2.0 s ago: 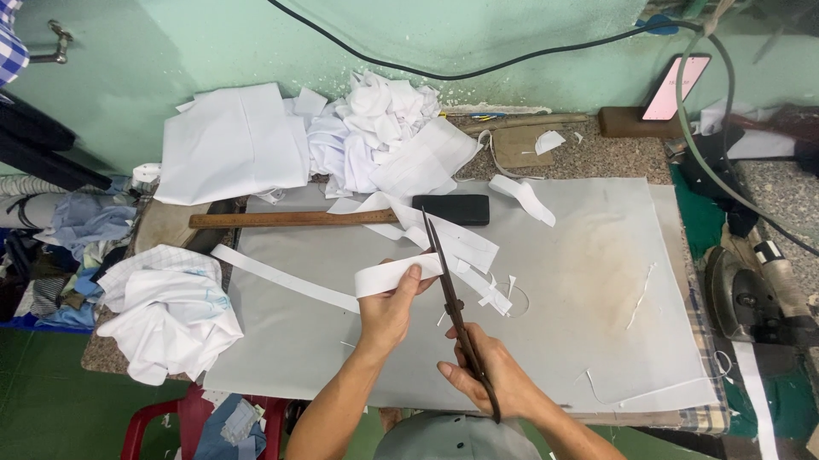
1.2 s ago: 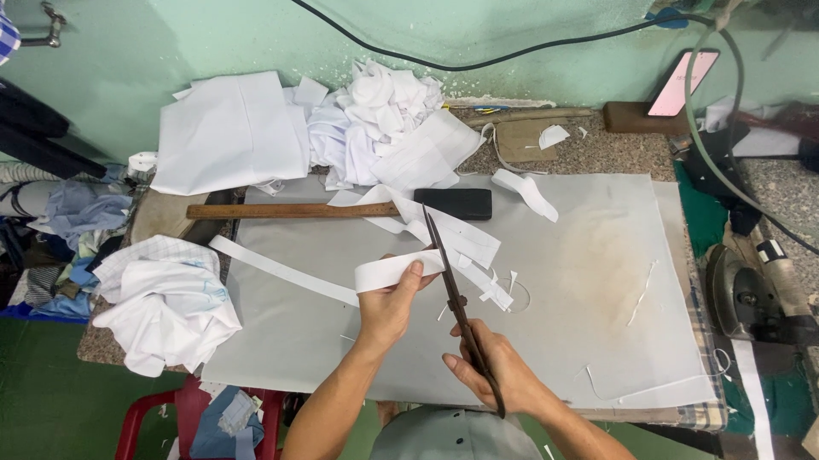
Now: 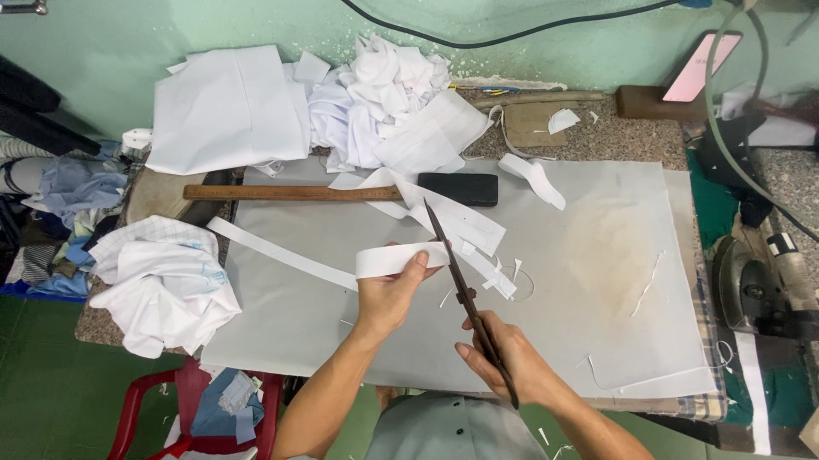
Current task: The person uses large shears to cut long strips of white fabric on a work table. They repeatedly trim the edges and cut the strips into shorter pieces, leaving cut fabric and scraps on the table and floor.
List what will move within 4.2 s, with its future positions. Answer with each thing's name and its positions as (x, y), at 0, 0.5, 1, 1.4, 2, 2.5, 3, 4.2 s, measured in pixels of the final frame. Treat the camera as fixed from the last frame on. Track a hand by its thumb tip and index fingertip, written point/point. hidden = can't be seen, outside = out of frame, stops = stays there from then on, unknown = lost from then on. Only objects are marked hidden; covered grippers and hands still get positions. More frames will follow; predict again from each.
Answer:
folded white fabric strip: (397, 259) (394, 258) (393, 255) (392, 255) (392, 255) (388, 253) stops
left hand: (423, 255)/(426, 250) (422, 256)/(424, 253) (423, 254)/(426, 251) (423, 256)/(423, 256) (423, 261)/(413, 266) (421, 262)/(415, 269) (418, 264)/(419, 269) (414, 263)/(404, 276)
right hand: (460, 347)/(464, 333) (463, 347)/(467, 334) (467, 346)/(471, 334) (470, 346)/(473, 337) (476, 350)/(481, 341) (480, 352)/(484, 344) (485, 352)/(486, 343) (493, 349)/(494, 343)

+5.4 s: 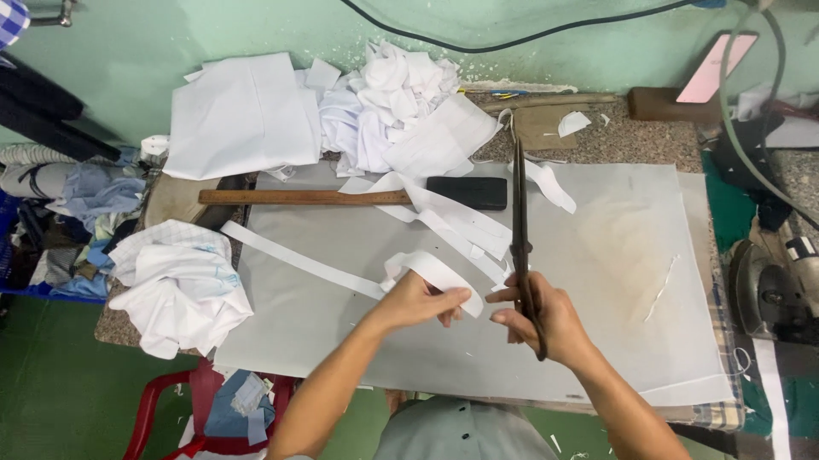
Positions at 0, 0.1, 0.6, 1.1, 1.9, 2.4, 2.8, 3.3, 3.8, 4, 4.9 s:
large dark tailor shears: (521, 249) (512, 251) (527, 294) (514, 226) (467, 309) (462, 308) (460, 306) (461, 307) (459, 310) (461, 317) (458, 308)
folded white fabric strip: (434, 271) (443, 279) (410, 295) (474, 317) (446, 295) (438, 281) (436, 282) (434, 284) (431, 284) (426, 276) (433, 278)
left hand: (469, 295)/(467, 304) (480, 296)/(479, 298) (328, 240)/(338, 237) (469, 320)/(465, 325) (425, 250)/(427, 261) (413, 239)/(417, 248) (411, 241)/(414, 248) (411, 243)/(416, 251) (405, 245)/(411, 255) (413, 252)/(416, 267) (418, 258)/(419, 272)
right hand: (494, 315)/(506, 292) (482, 313)/(496, 291) (516, 342)/(532, 328) (477, 302)/(497, 273) (462, 380)/(462, 350) (458, 367)/(461, 349) (455, 362)/(461, 344) (458, 359)/(461, 342) (459, 361)/(464, 348) (464, 390)/(451, 340) (450, 373)/(452, 337)

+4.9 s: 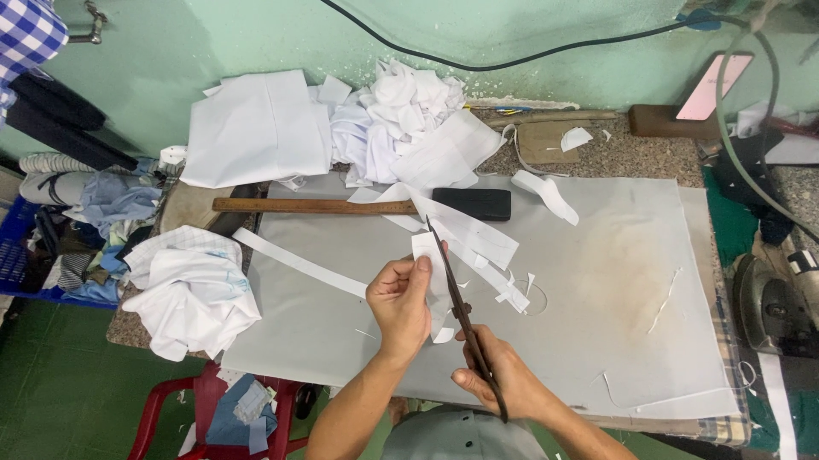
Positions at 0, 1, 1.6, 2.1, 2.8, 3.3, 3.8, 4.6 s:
right hand: (453, 374)/(455, 341) (456, 365)/(460, 347) (451, 376)/(450, 332) (449, 365)/(456, 339) (450, 366)/(456, 341) (454, 363)/(461, 344) (460, 362)/(465, 347) (467, 361)/(471, 348)

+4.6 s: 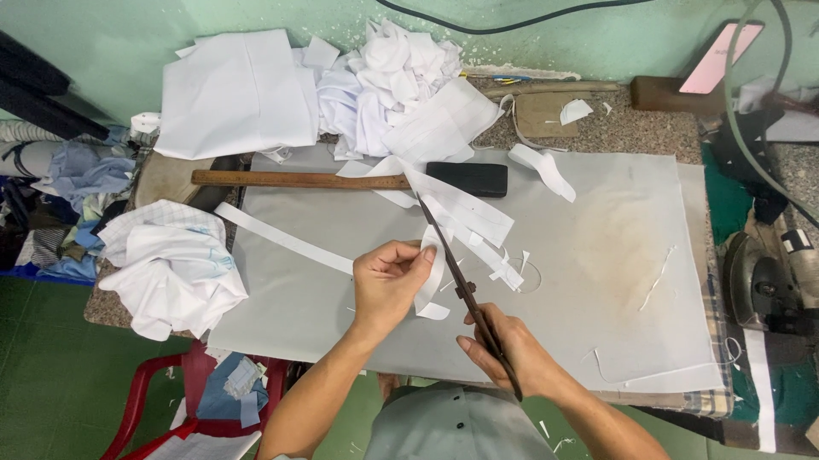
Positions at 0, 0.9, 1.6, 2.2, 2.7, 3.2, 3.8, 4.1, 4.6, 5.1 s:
large dark tailor shears: (466, 291) (466, 290) (467, 292) (468, 294) (468, 294) (554, 196) (352, 133) (407, 249) (476, 324) (485, 295)
folded white fabric strip: (434, 272) (423, 273) (416, 279) (410, 284) (405, 285) (488, 262) (389, 256) (389, 274) (407, 292) (409, 297)
left hand: (431, 252)/(429, 264) (429, 250)/(419, 264) (427, 250)/(416, 266) (427, 254)/(417, 264) (425, 253)/(413, 264) (468, 239)/(497, 226) (463, 337)/(475, 342) (423, 378)/(430, 375) (437, 337)/(429, 312) (454, 355)/(438, 319)
right hand: (462, 341)/(466, 328) (466, 339)/(471, 330) (469, 340)/(473, 332) (470, 342)/(476, 335) (473, 341)/(481, 338) (480, 270)/(513, 231) (356, 173)/(365, 156) (408, 276)/(413, 263) (473, 364)/(477, 354) (477, 331)/(484, 321)

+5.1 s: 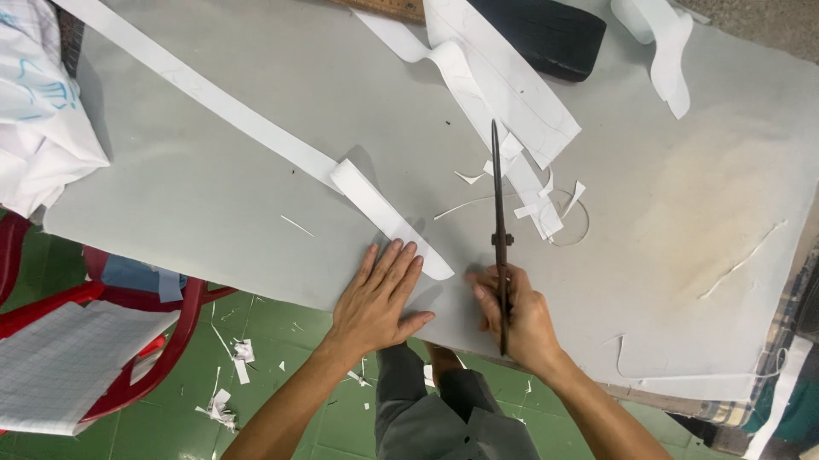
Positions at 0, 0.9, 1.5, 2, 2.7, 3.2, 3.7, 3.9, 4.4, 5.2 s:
large dark tailor shears: (500, 239) (510, 390) (482, 362) (485, 361) (498, 352) (464, 219) (455, 224) (455, 224) (455, 224) (476, 272)
left hand: (434, 313)/(423, 260) (433, 322)/(430, 270) (431, 323)/(429, 268) (430, 322)/(429, 269) (431, 324)/(430, 271) (424, 321)/(429, 268) (423, 321)/(431, 269) (424, 321)/(430, 269) (410, 298)/(403, 240) (423, 330)/(427, 275)
right hand: (476, 290)/(488, 274) (509, 449)/(516, 439) (474, 418)/(483, 415) (479, 416)/(488, 413) (497, 412)/(504, 402) (444, 275)/(476, 265) (436, 282)/(474, 267) (438, 281)/(474, 264) (436, 282)/(475, 266) (466, 334)/(480, 320)

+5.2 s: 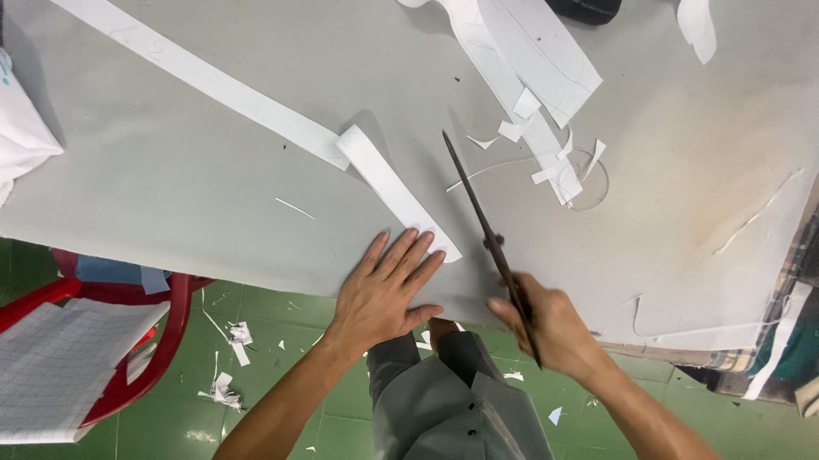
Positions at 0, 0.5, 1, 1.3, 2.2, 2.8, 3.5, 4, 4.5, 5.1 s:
large dark tailor shears: (493, 243) (530, 359) (507, 342) (503, 338) (506, 336) (509, 331) (510, 330) (512, 324) (509, 319) (513, 318)
left hand: (444, 308)/(446, 251) (446, 307)/(442, 250) (446, 304)/(442, 249) (446, 305)/(442, 250) (446, 305)/(441, 249) (445, 306)/(441, 250) (443, 306)/(440, 250) (444, 307)/(434, 246) (444, 307)/(435, 246) (445, 307)/(426, 237)
right hand: (488, 308)/(499, 292) (539, 420)/(537, 398) (514, 399)/(510, 392) (506, 394)/(510, 396) (509, 391)/(517, 392) (516, 389)/(517, 377) (521, 386)/(527, 386) (526, 384)/(525, 374) (521, 375)/(529, 374) (531, 376)/(526, 365)

